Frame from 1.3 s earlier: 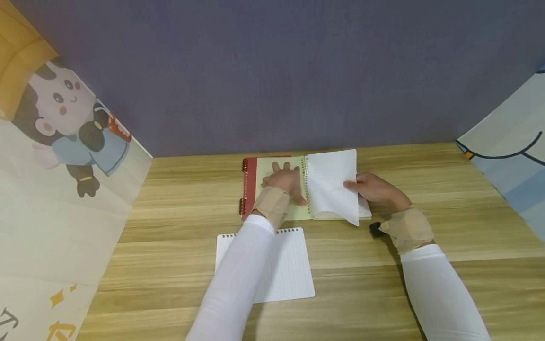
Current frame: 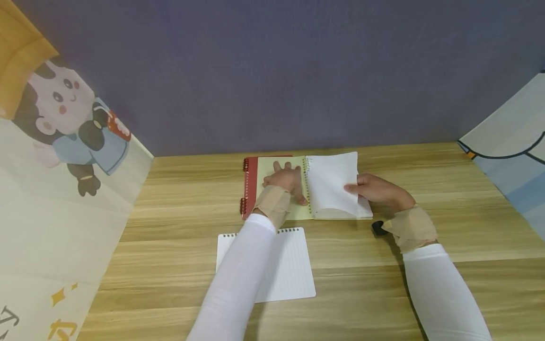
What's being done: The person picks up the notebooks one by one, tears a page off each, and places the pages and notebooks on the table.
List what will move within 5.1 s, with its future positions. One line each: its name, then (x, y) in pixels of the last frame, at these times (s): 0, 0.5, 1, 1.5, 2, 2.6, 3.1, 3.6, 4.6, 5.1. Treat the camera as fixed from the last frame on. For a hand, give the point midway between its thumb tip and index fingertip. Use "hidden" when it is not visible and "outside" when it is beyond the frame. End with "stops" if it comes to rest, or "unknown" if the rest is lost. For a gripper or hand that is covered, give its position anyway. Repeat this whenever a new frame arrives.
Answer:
white lined page: (333, 183) (336, 176) (341, 180) (342, 185) (346, 186) (349, 187) (350, 187) (354, 186) (344, 218) (346, 250)
right hand: (360, 190) (365, 183) (355, 190) (357, 197) (359, 194) (362, 192) (363, 191) (367, 189) (368, 223) (339, 265)

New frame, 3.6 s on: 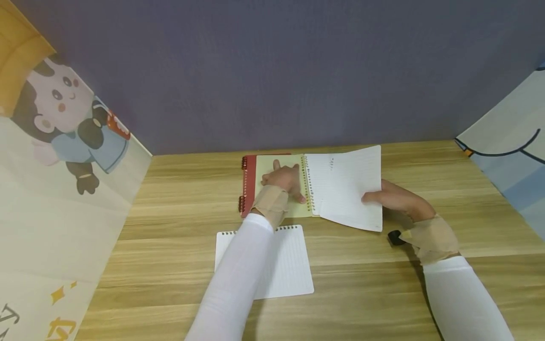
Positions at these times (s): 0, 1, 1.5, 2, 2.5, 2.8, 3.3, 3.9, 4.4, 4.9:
white lined page: (353, 189) (341, 220) (343, 252) (348, 255) stops
light green spiral notebook: (309, 185) (309, 185) (309, 185) (309, 185) (309, 185) (309, 185) (309, 185) (309, 182) (314, 181) (327, 180)
left hand: (304, 182) (303, 183) (304, 184) (306, 188) (307, 199) (308, 200) (302, 211) (293, 200) (288, 178) (302, 161)
right hand: (365, 192) (365, 225) (336, 267) (344, 221) (338, 197) stops

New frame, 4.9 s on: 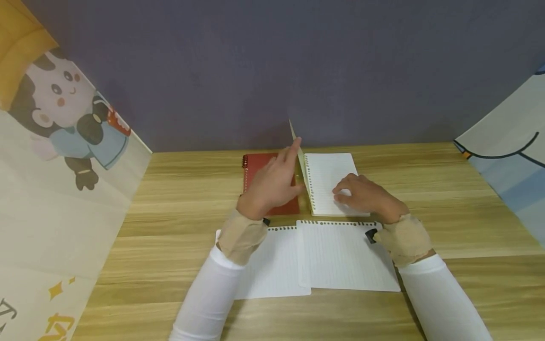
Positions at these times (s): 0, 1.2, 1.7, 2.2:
left hand: (303, 162) (322, 189) (323, 195) (322, 202)
right hand: (338, 196) (345, 188) (345, 182) unknown

